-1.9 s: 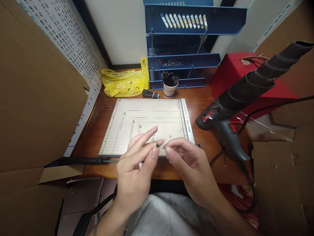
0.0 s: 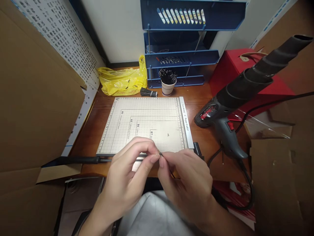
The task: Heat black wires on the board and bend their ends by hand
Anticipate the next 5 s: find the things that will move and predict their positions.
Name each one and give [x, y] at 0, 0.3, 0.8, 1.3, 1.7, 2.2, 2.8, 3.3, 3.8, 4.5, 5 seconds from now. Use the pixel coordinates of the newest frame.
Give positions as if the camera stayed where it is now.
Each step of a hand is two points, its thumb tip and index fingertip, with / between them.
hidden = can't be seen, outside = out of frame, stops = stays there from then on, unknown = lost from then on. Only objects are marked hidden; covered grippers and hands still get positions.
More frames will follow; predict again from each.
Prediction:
thin black wire: [161, 155] [159, 158] [159, 153] [159, 153] [159, 155] [160, 154] [171, 152] [166, 153] [165, 152] stops
left hand: [152, 153]/[156, 158] [151, 155]/[154, 160] [148, 153]/[154, 154] [149, 154]/[155, 155] [149, 153]/[154, 156] [150, 151]/[155, 156] [145, 155]/[151, 161] [151, 154]/[159, 152] [150, 153]/[159, 154] [148, 151]/[155, 151] [151, 151]/[158, 150]
right hand: [163, 160]/[159, 168] [162, 162]/[159, 171] [163, 160]/[161, 167] [165, 158]/[159, 163] [165, 157]/[159, 165] [165, 157]/[159, 163] [171, 154]/[167, 159] [168, 157]/[162, 163] [167, 155]/[163, 163] [168, 153]/[161, 160] [167, 152]/[162, 161]

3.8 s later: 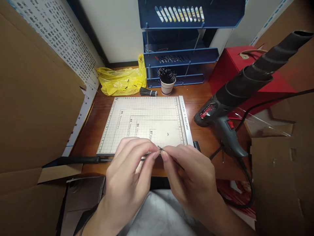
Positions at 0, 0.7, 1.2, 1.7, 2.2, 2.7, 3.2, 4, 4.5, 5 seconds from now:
thin black wire: [164, 151] [165, 149] [163, 149] [163, 155] [160, 155] [156, 153] [157, 158] [160, 159] [156, 157] [158, 149]
left hand: [149, 152]/[158, 153] [147, 151]/[154, 150] [150, 150]/[157, 149] [150, 155]/[158, 161] [149, 158]/[157, 161] [149, 151]/[150, 175] [154, 158]/[158, 180] [165, 186]/[166, 210] [153, 160]/[158, 156] [153, 154]/[162, 150]
right hand: [166, 155]/[162, 162] [167, 152]/[161, 159] [166, 152]/[161, 160] [166, 159]/[161, 165] [165, 159]/[159, 167] [164, 156]/[153, 156] [165, 159]/[155, 162] [164, 162]/[159, 171] [159, 160]/[151, 172] [159, 145]/[161, 158]

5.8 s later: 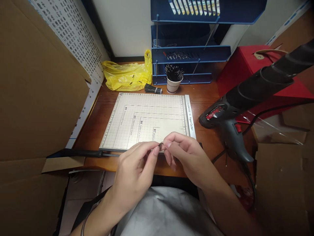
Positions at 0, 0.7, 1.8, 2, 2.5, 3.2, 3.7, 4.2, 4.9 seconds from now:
thin black wire: [160, 145] [161, 152] [161, 165] [161, 163] [157, 158] [153, 145] [162, 143] stops
left hand: [155, 150]/[161, 150] [155, 155]/[160, 155] [153, 168]/[158, 168] [154, 167]/[159, 167] [153, 163]/[158, 162] [156, 144]/[162, 145] [161, 146]/[168, 150] [160, 151]/[167, 148] [164, 142]/[165, 159]
right hand: [162, 144]/[165, 151] [163, 152]/[167, 163] [165, 169]/[170, 180] [164, 167]/[169, 177] [159, 165]/[162, 173] [171, 134]/[172, 137] [162, 144]/[159, 147] [165, 145]/[163, 149] [164, 140]/[163, 145]

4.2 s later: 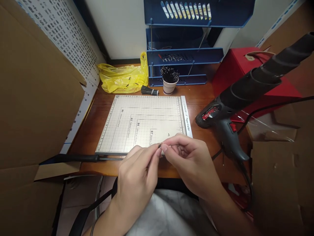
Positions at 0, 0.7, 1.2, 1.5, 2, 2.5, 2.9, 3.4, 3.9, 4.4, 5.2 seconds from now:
thin black wire: [160, 146] [159, 144] [159, 144] [158, 150] [164, 154] [164, 150] [162, 150] [160, 152] [160, 152] [159, 146] [165, 139]
left hand: [156, 153]/[164, 150] [160, 144]/[161, 161] [161, 145]/[159, 149] [160, 146]/[162, 150] [160, 158]/[164, 158] [158, 157]/[165, 153] [156, 156]/[164, 155] [159, 156]/[161, 171] [158, 154]/[163, 165] [157, 152]/[162, 162] [153, 159]/[157, 163]

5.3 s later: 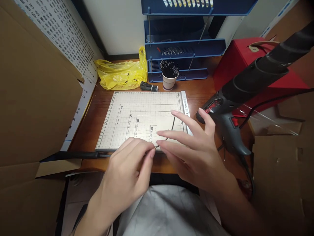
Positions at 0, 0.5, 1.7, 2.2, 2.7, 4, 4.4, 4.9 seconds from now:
thin black wire: [167, 137] [165, 154] [163, 144] [165, 145] [168, 148] [166, 143] stops
left hand: [150, 152]/[155, 154] [155, 146]/[159, 144] [153, 147]/[159, 150] [154, 144]/[159, 145] [153, 143]/[157, 143] [156, 143]/[161, 144] stops
right hand: [166, 147]/[159, 148] [162, 148]/[158, 156] [165, 148]/[161, 155] [165, 147]/[161, 154] [164, 147]/[160, 155] [166, 144]/[163, 151] [167, 145]/[162, 147] [167, 146]/[162, 154]

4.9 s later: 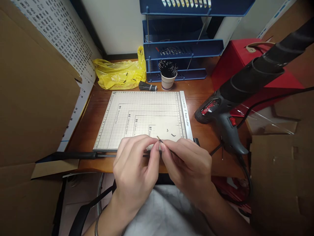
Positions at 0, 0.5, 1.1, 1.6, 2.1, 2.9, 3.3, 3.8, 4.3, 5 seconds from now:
thin black wire: [164, 144] [168, 147] [182, 139] [168, 143] [165, 143] [160, 143] [158, 145] [156, 149] [160, 148] [161, 143]
left hand: [154, 144]/[158, 142] [153, 141]/[158, 144] [158, 149]/[164, 153] [155, 141]/[159, 139] [152, 141]/[157, 143] [152, 142]/[159, 157] [153, 143]/[156, 159] [155, 151]/[149, 167] [164, 154]/[167, 167] [154, 148]/[157, 145]
right hand: [165, 146]/[161, 154] [166, 145]/[162, 156] [173, 139]/[168, 146] [167, 146]/[160, 149] [166, 146]/[159, 148] [167, 148]/[157, 149] [167, 149]/[155, 145] [165, 153]/[159, 154] [166, 150]/[160, 154] [166, 147]/[165, 159]

